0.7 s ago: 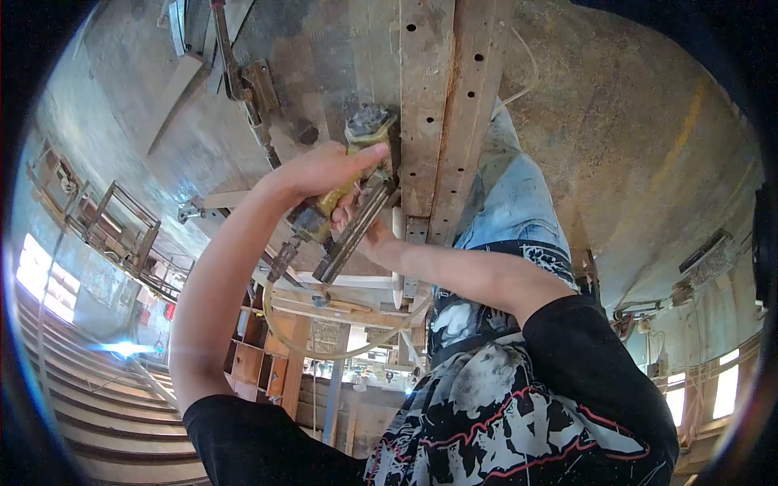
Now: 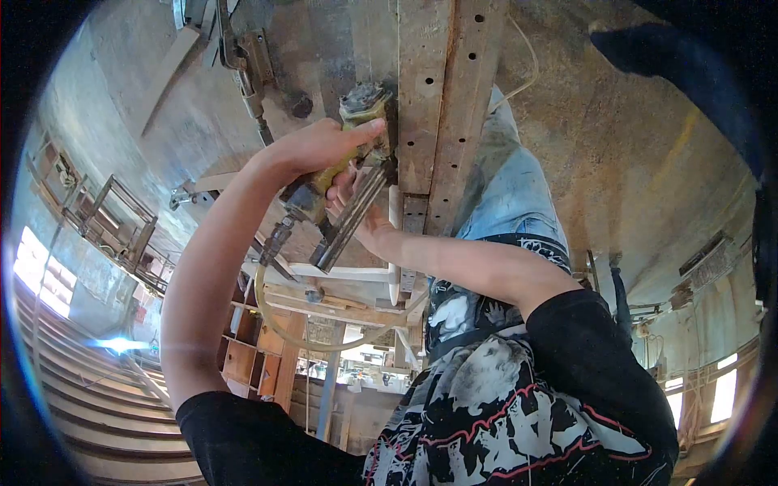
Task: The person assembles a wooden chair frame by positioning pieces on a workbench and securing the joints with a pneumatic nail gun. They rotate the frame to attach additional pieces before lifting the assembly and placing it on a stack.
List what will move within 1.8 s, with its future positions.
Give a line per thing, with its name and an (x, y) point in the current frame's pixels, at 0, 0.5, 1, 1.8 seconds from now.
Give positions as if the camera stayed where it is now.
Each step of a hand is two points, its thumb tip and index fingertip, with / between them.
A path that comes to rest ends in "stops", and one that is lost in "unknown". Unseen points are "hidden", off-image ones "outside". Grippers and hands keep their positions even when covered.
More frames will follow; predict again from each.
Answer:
yellow pneumatic nail gun: (340, 173) (200, 173) (176, 193) (238, 284)
left hand: (384, 122)/(344, 175) (208, 134)/(200, 178) (184, 161)/(173, 194) (240, 278)/(248, 292)
right hand: (370, 192)/(327, 194) (329, 189)/(307, 170) (318, 181)/(281, 171) (316, 190)/(286, 167)

